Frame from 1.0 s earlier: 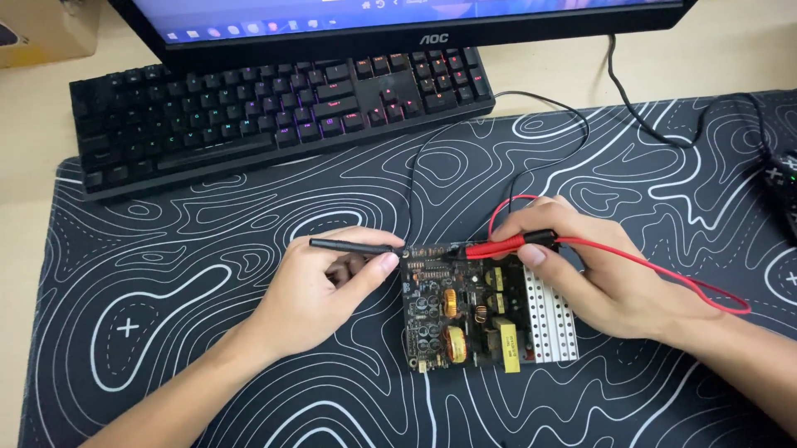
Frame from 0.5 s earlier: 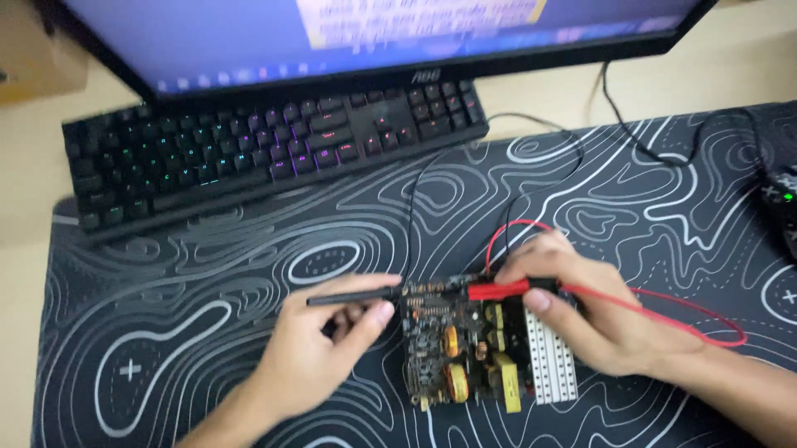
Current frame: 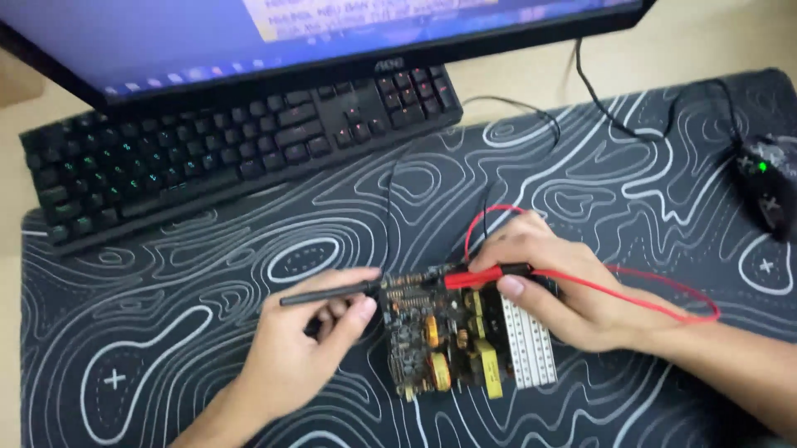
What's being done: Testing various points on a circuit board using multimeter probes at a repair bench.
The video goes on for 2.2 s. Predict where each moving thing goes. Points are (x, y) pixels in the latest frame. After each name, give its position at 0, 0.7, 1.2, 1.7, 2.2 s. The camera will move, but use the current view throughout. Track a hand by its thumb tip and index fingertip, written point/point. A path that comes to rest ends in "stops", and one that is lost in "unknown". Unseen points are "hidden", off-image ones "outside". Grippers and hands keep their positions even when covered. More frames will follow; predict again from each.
red multimeter probe: (483, 276) (463, 269) (469, 276) stops
left hand: (369, 314)/(378, 288) (382, 291)/(378, 307) (387, 295)/(378, 310) (382, 290)/(381, 304) (377, 293)/(369, 318)
right hand: (507, 289)/(477, 277) (477, 271)/(457, 274) (482, 276)/(455, 275) (478, 265)/(451, 273) (484, 263)/(465, 273)

